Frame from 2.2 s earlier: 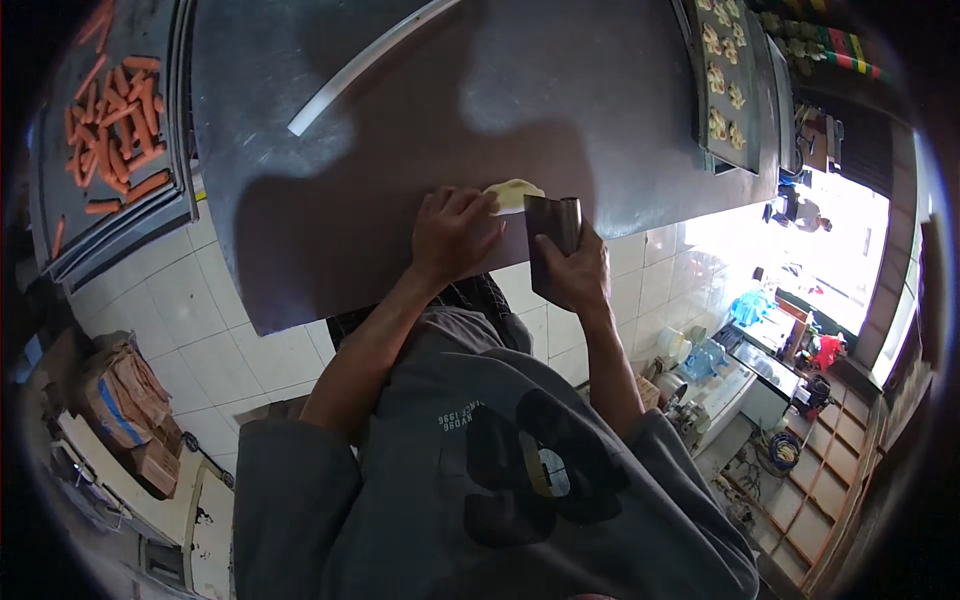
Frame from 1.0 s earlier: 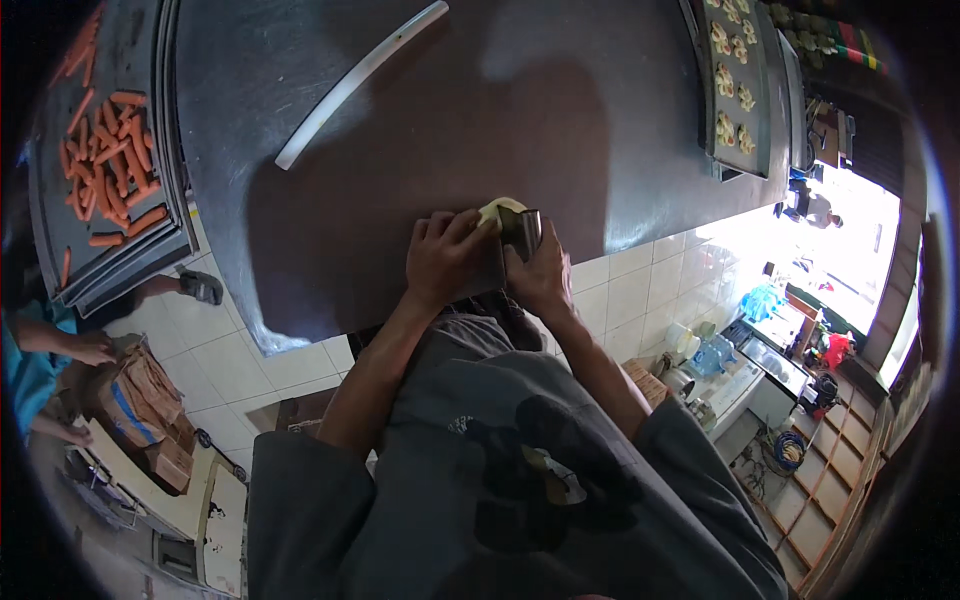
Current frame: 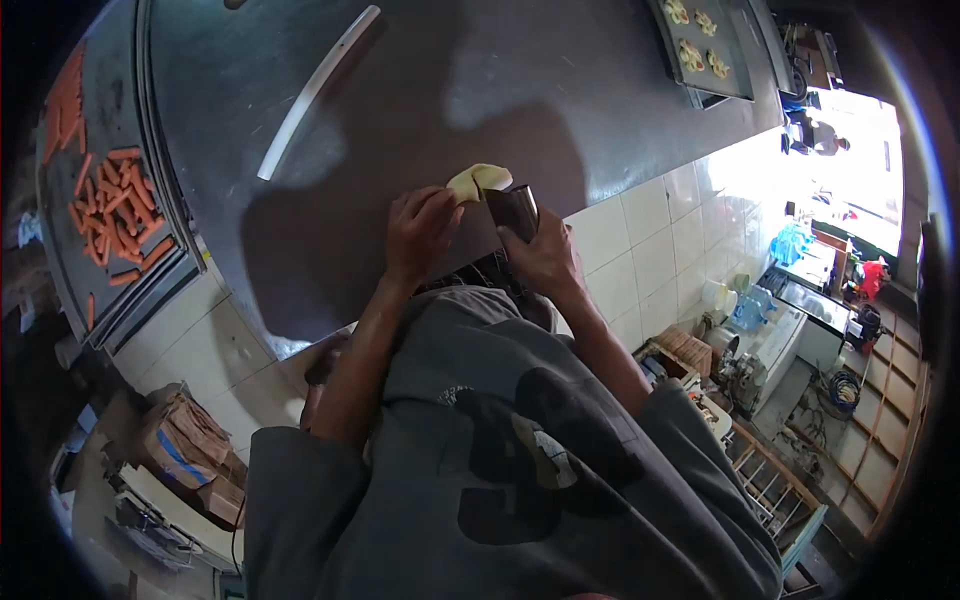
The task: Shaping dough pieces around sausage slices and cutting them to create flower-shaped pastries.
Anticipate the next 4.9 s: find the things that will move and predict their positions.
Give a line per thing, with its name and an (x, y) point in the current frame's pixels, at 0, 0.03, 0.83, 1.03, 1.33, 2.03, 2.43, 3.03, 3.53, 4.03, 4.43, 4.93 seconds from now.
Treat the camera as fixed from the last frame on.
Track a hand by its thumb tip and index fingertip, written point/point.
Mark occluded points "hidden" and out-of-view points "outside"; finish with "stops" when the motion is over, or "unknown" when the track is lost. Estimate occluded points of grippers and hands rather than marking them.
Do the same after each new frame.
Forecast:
metal dough scraper: (513, 214) (509, 214) (497, 205) (491, 204) (487, 202) (489, 223) (494, 219) (474, 206) (477, 218) (524, 207) (516, 192) (504, 185)
left hand: (455, 208)/(451, 192) (455, 209)/(451, 194) (458, 210)/(452, 199) (457, 210)/(452, 198) (457, 214)/(456, 196) (456, 206)/(449, 191) (452, 211)/(446, 193) (451, 211)/(449, 197) (447, 203)/(444, 188) (467, 206)/(455, 181) (485, 197)/(476, 177) (483, 201)/(475, 180)
right hand: (503, 235)/(515, 220) (501, 231)/(513, 218) (491, 221)/(509, 198) (491, 220)/(504, 196) (486, 217)/(500, 194) (490, 248)/(499, 225) (490, 236)/(503, 237) (475, 229)/(492, 227) (475, 243)/(492, 244) (519, 226)/(535, 222) (507, 213)/(523, 212) (502, 208)/(515, 209)

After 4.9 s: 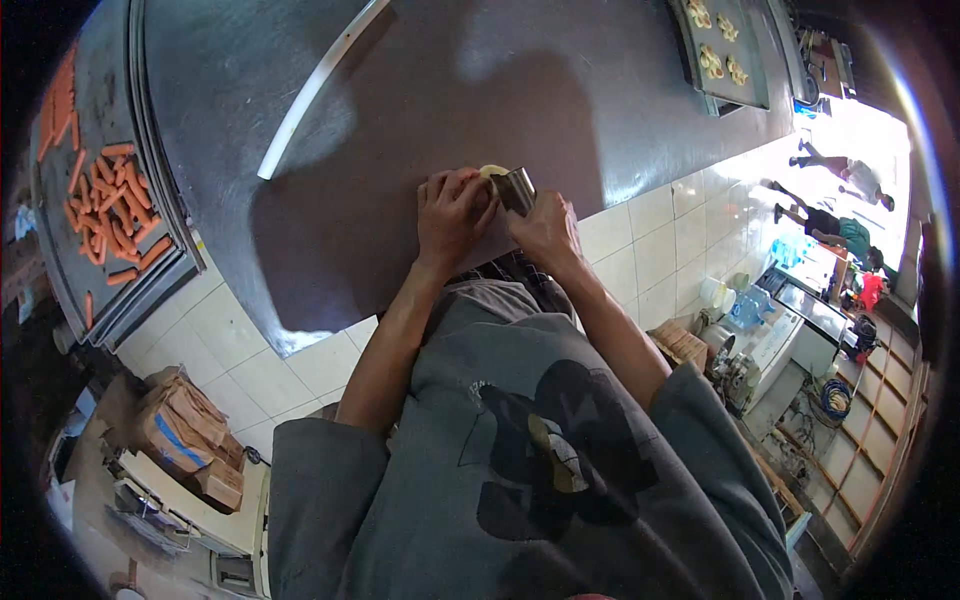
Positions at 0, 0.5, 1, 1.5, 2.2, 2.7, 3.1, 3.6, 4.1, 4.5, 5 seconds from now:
dough-wrapped sausage pastry: (490, 172) (489, 175) (489, 179) (489, 172) (494, 176) (479, 183) (471, 183) (466, 190) (475, 181) stops
metal dough scraper: (514, 192) (513, 200) (534, 194) (523, 190) (550, 220) (595, 127) (592, 106) stops
left hand: (491, 202)/(484, 181) (486, 194)/(476, 174) (501, 191)/(492, 171) (496, 194)/(490, 175) (499, 194)/(490, 172) (427, 222)/(396, 199) (450, 209)/(440, 184) (434, 201)/(435, 183) (438, 166)/(437, 154) (445, 159)/(444, 145) (444, 193)/(427, 188)
right hand: (510, 212)/(524, 213) (513, 223)/(523, 219) (530, 217)/(543, 216) (521, 214)/(532, 206) (553, 245)/(564, 239) (581, 109)/(599, 93) (534, 95)/(540, 66) (465, 168)/(450, 157) (474, 146)/(459, 138) (472, 153)/(458, 140) (436, 164)/(418, 153)

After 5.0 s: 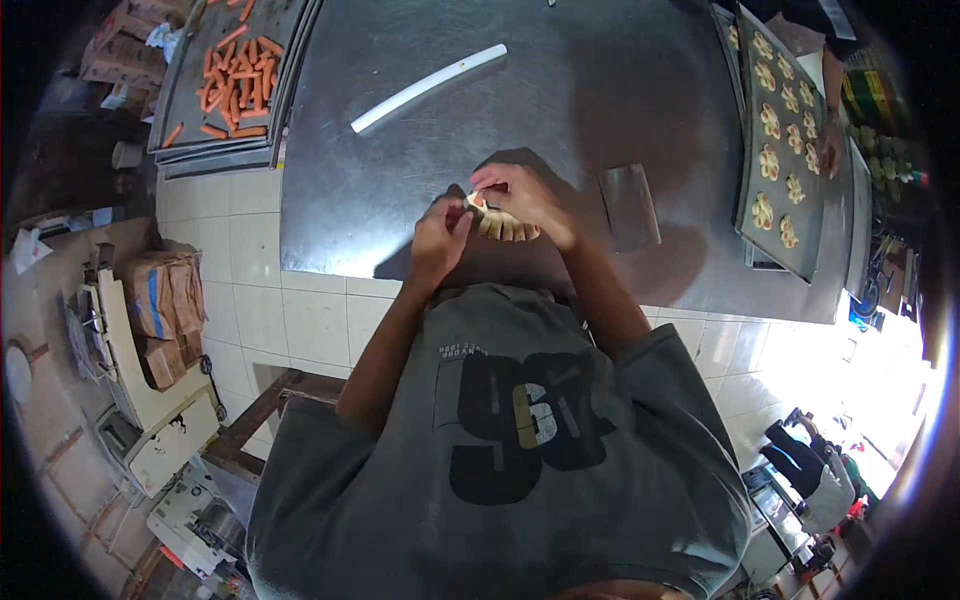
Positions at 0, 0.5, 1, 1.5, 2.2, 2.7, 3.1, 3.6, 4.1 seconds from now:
left hand: (475, 219)/(465, 210) (474, 205)/(471, 197) (475, 204)/(474, 195) (478, 205)/(469, 192) (480, 213)/(473, 202) (479, 210)/(476, 192) (479, 212)/(477, 196) (492, 231)/(479, 218) (496, 234)/(481, 224)
right hand: (481, 194)/(472, 179) (494, 234)/(485, 224) (490, 222)/(488, 211) (491, 190)/(490, 185) (493, 192)/(483, 185) (507, 229)/(495, 211) (502, 233)/(493, 222) (515, 241)/(512, 219) (520, 241)/(520, 214)

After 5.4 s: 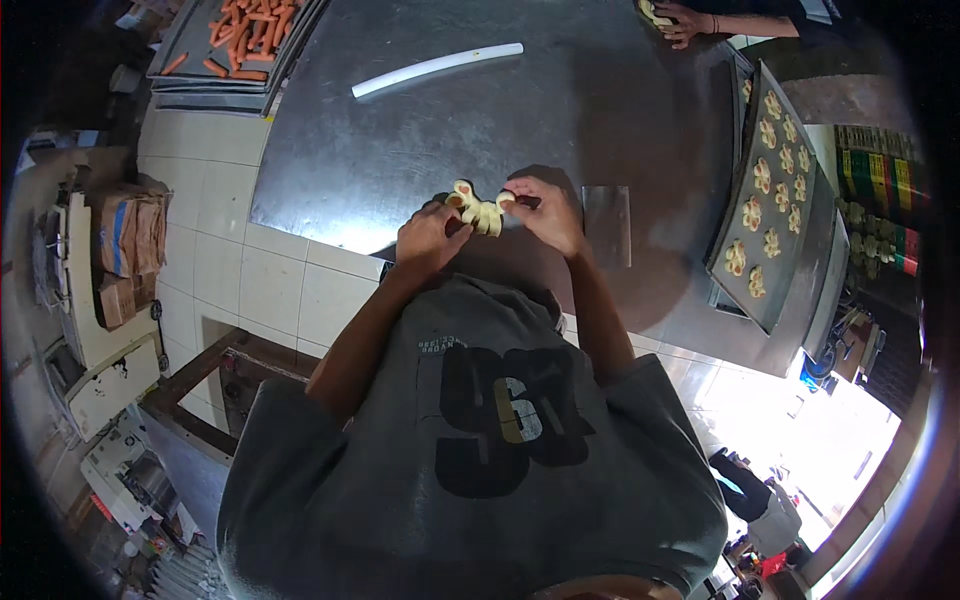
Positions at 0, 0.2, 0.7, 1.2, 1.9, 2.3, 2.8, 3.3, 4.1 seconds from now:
left hand: (468, 229)/(454, 223) (467, 226)/(453, 214) (492, 194)/(490, 175) (499, 196)/(501, 184) (500, 197)/(500, 186) (499, 193)/(502, 183) (487, 193)/(490, 185) (481, 185)/(478, 175) (477, 188)/(481, 181)
right hand: (504, 203)/(507, 188) (496, 194)/(497, 181) (500, 192)/(502, 183) (494, 240)/(504, 221) (507, 228)/(512, 216) (500, 228)/(509, 214) (502, 213)/(505, 205) (505, 202)/(510, 195) (506, 199)/(510, 194)

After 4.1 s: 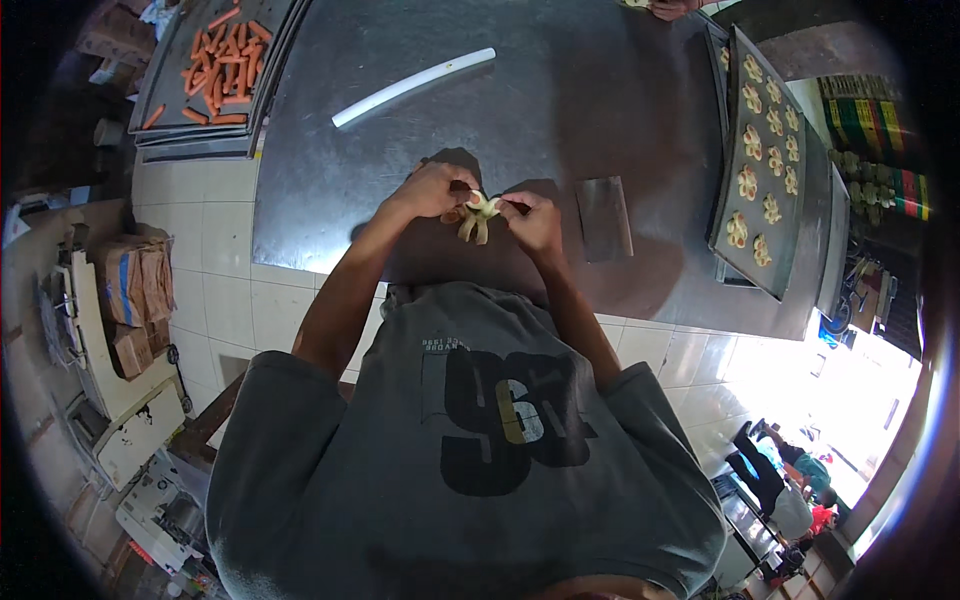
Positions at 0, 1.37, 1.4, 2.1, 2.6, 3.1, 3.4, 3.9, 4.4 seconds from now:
left hand: (470, 198)/(473, 190) (445, 204)/(441, 188) (442, 202)/(435, 185) (471, 234)/(458, 218) (464, 231)/(440, 217) (469, 229)/(450, 222) (466, 231)/(445, 205) (468, 236)/(445, 198) (462, 239)/(449, 196)
right hand: (500, 205)/(503, 199) (497, 197)/(496, 188) (505, 196)/(505, 188) (480, 239)/(489, 222) (486, 232)/(487, 229) (482, 228)/(501, 215) (486, 225)/(507, 194) (496, 235)/(503, 199) (489, 237)/(489, 197)

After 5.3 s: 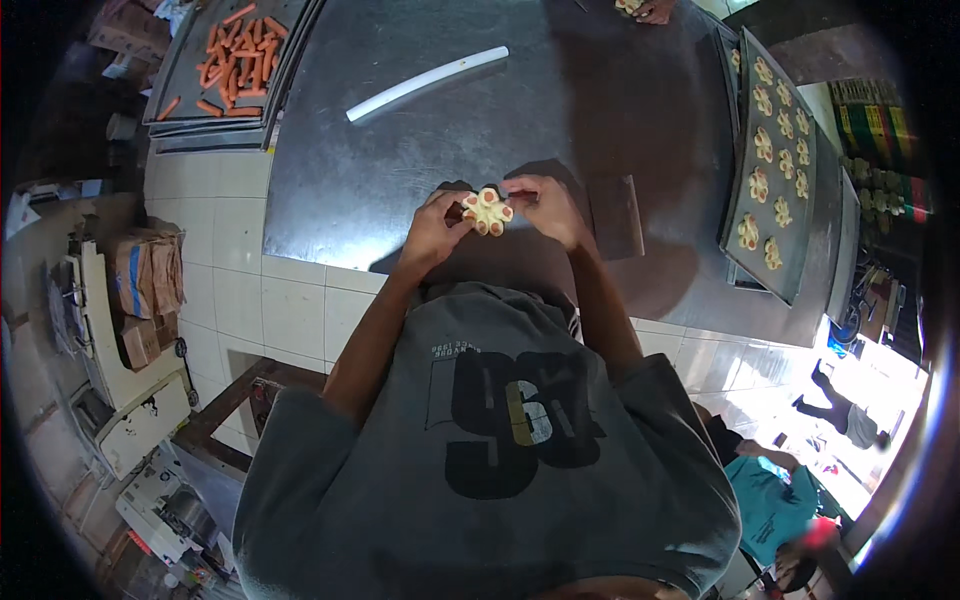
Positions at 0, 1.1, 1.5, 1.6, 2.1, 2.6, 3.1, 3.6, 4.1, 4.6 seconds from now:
left hand: (476, 222)/(469, 196) (440, 209)/(442, 195) (457, 222)/(450, 195) (471, 235)/(456, 189) (480, 243)/(461, 185) (488, 254)/(454, 199) (480, 250)/(446, 191) (491, 237)/(490, 173) (471, 248)/(451, 187) (479, 241)/(468, 186)
right hand: (508, 201)/(503, 187) (476, 242)/(469, 209) (496, 216)/(492, 187) (521, 208)/(521, 176) (497, 229)/(498, 186) (488, 239)/(515, 198) (531, 215)/(534, 194) (529, 215)/(531, 198) (522, 216)/(524, 195) (488, 183)/(483, 174)

